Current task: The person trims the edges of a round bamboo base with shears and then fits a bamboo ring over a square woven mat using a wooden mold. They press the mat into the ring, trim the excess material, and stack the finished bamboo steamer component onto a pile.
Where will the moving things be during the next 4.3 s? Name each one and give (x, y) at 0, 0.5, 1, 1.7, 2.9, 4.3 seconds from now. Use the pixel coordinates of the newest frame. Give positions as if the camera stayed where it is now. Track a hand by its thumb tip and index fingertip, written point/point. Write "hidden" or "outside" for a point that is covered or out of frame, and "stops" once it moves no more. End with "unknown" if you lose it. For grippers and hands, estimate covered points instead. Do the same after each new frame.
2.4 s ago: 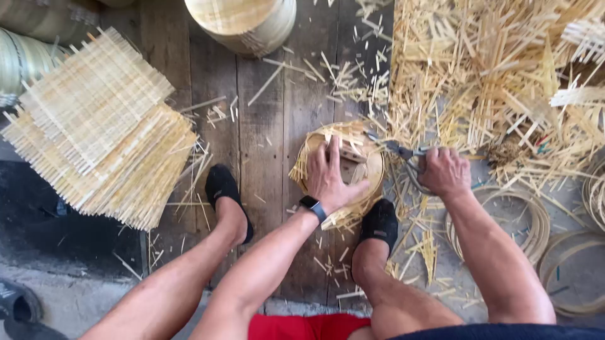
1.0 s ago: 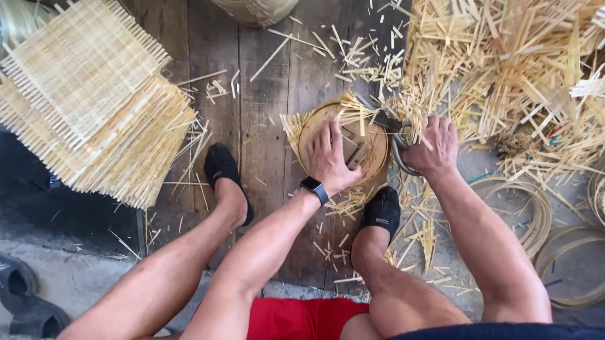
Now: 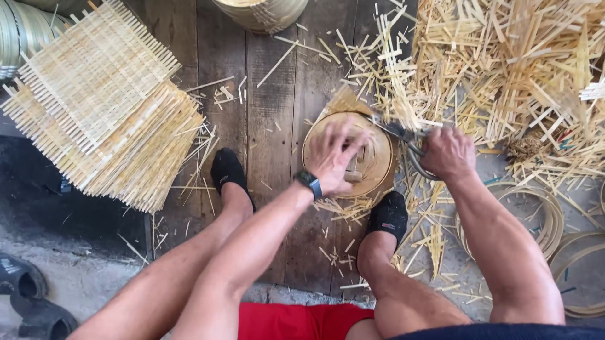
metal shears: (408, 138) (417, 137) (403, 139) (460, 127) (465, 121) (465, 121)
round wooden mold with handle: (348, 155) (350, 152) (347, 157) (357, 157) (365, 154) (370, 155)
round woven bamboo tray: (348, 155) (350, 153) (347, 158) (357, 157) (365, 155) (332, 141)
left hand: (346, 191)/(366, 134) (352, 181)/(368, 130) (333, 179)/(371, 153) (349, 147)/(340, 129) (326, 144)/(322, 143) (318, 122)/(326, 113)
right hand: (426, 144)/(437, 138) (429, 145)/(448, 137) (406, 153)/(435, 131) (446, 163)/(476, 150) (408, 158)/(409, 159) (395, 156)/(398, 129)

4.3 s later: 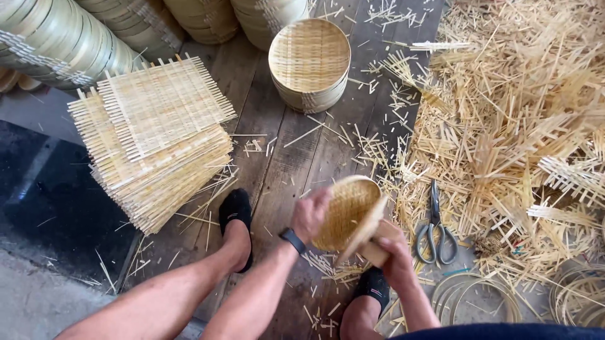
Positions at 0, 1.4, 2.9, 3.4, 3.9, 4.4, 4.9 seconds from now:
round wooden mold with handle: (367, 234) (424, 263) (347, 224) (351, 220) hidden hidden hidden
round woven bamboo tray: (344, 213) (349, 114) (328, 71) stops
square woven bamboo mat: (165, 106) (165, 106) (165, 106) (135, 87) (343, 216) (351, 210) (371, 214)
left hand: (328, 197)/(333, 192) (318, 160)/(327, 150) (230, 146)/(225, 129) (132, 99)/(129, 94) (324, 271)/(336, 260) (310, 205)/(305, 195) (347, 262)/(371, 234)
right hand: (382, 242)/(383, 223) (409, 267)/(458, 250) (378, 247)/(371, 249) (385, 251)/(377, 252) (390, 244)/(387, 245) (382, 243)/(386, 243) (410, 260)/(413, 261)

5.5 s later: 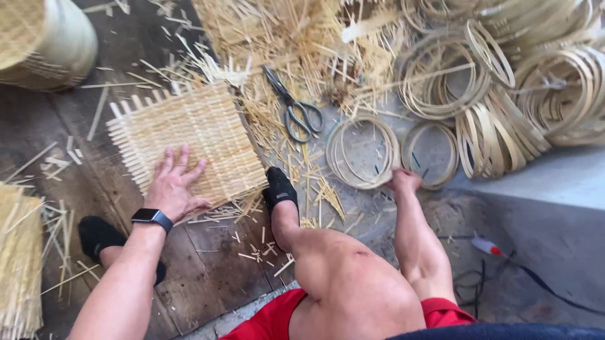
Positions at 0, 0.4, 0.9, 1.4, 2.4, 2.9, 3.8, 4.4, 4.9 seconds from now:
thin bamboo ring: (363, 153) (333, 170) (214, 248) (130, 121) (183, 186) (167, 156) (184, 151) stops
left hand: (212, 206)/(207, 162) (243, 145)/(237, 118) (100, 134)/(145, 186) (26, 141)/(71, 141) (96, 140)/(113, 164) (73, 149)/(107, 159) (145, 169)/(137, 157) (137, 170)/(134, 164) (145, 169)/(135, 160)
right hand: (396, 165)/(398, 167) (375, 115)/(375, 115) (147, 215)/(123, 211) (209, 71)/(193, 89) (206, 105)/(222, 134) (215, 89)/(214, 119) (222, 128)/(226, 123) (223, 138)/(226, 129) (217, 134)/(224, 129)

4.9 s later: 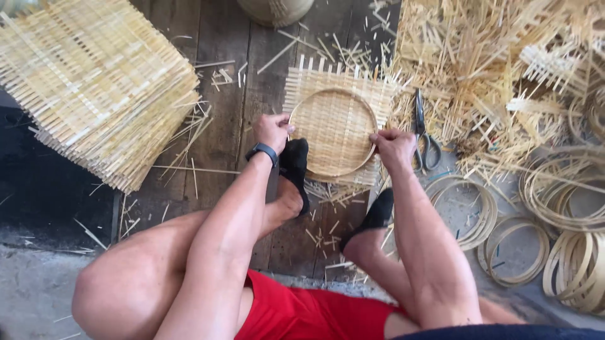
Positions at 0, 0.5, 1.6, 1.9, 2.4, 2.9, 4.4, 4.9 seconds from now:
metal shears: (421, 132) (421, 132) (421, 132) (421, 132) (421, 132) (477, 110) (434, 86) (447, 94)
round wooden mold with handle: hidden hidden hidden hidden (319, 146) (329, 135) (332, 151) (332, 151)
square woven bamboo mat: (335, 126) (335, 126) (337, 78) (338, 96) (336, 149) (359, 115) (356, 130) (365, 131)
thin bamboo ring: (333, 132) (327, 140) (334, 109) (328, 112) (317, 149) (329, 136) (331, 153) (331, 153)
left hand: (293, 127)/(290, 116) (288, 135)/(284, 129) (341, 61)/(336, 69) (335, 73)/(329, 71) (305, 186)/(313, 181) (346, 152)/(343, 115) (339, 170)/(340, 122) (330, 175)/(346, 120)
right hand: (372, 134)/(377, 134) (363, 140)/(372, 137) (357, 70)/(358, 82) (402, 58)/(395, 64) (410, 165)/(415, 159) (405, 176)/(408, 167) (378, 165)/(394, 148) (385, 151)/(391, 150)

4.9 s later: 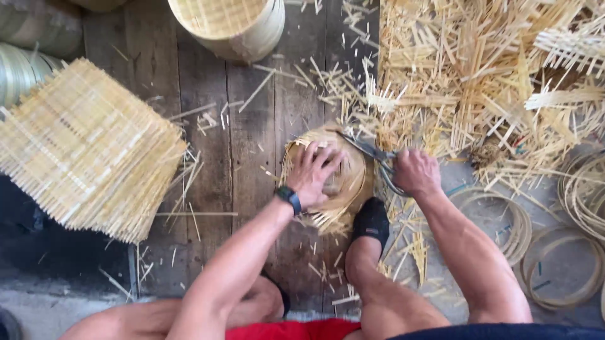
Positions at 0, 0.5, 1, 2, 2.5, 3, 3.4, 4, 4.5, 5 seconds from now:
metal shears: (380, 156) (395, 161) (393, 168) (391, 167) (392, 156) (395, 155) (391, 158) (380, 156) (389, 160) (386, 160)
round wooden mold with handle: (327, 175) (331, 169) (334, 168) (341, 172) (340, 175) (333, 167) (337, 173) (337, 173) (337, 175) (327, 174)
square woven bamboo mat: (326, 178) (330, 169) (332, 168) (339, 172) (337, 175) (332, 168) (336, 173) (337, 173) (337, 175) (327, 174)
thin bamboo ring: (326, 178) (330, 169) (332, 168) (339, 172) (337, 175) (332, 168) (336, 173) (337, 173) (337, 175) (327, 174)
left hand: (329, 198)/(336, 142) (324, 188)/(330, 142) (330, 186)/(322, 138) (336, 190)/(339, 140) (326, 188)/(348, 149) (344, 193)/(313, 143) (334, 202)/(327, 149) (346, 198)/(340, 148) (335, 195)/(333, 144) (350, 197)/(336, 147)
right hand: (395, 162)/(403, 159) (404, 167)/(417, 165) (388, 184)/(416, 173) (390, 185)/(411, 172) (403, 164)/(416, 159) (396, 169)/(419, 159) (398, 167)/(413, 154) (386, 174)/(407, 159) (399, 167)/(413, 166) (393, 171)/(414, 160)

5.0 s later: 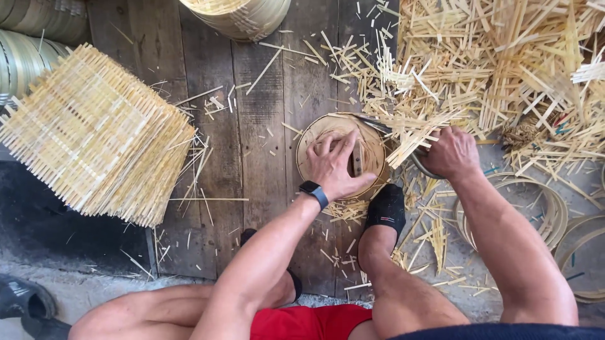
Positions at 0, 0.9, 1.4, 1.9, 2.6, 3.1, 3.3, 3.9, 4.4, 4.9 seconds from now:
metal shears: (406, 140) (443, 118) (493, 143) (477, 113) (403, 119) stops
round wooden mold with handle: (341, 158) (341, 158) (345, 158) (345, 158) (345, 158) (339, 149) (339, 147) (328, 154) (400, 148) (429, 148)
square woven bamboo mat: (341, 158) (341, 158) (345, 158) (345, 158) (345, 158) (339, 150) (339, 150) (316, 142) (300, 137) (313, 111)
thin bamboo ring: (341, 158) (341, 158) (345, 158) (345, 158) (345, 158) (339, 150) (339, 150) (316, 142) (300, 137) (313, 111)
left hand: (368, 180)/(352, 128) (353, 189)/(371, 164) (359, 181)/(365, 150) (329, 117)/(320, 110) (354, 107)/(350, 105) (313, 140)/(309, 138) (309, 147)/(313, 145) (327, 167)/(325, 149) (277, 111)/(282, 114) (343, 159)/(348, 141)
right hand: (415, 151)/(439, 138) (447, 136)/(467, 147) (470, 153)/(480, 155) (470, 133)/(482, 130) (396, 154)/(399, 155) (391, 153)/(393, 153) (388, 165)/(383, 167) (390, 158)/(377, 150) (421, 157)/(439, 134) (430, 156)/(482, 120)

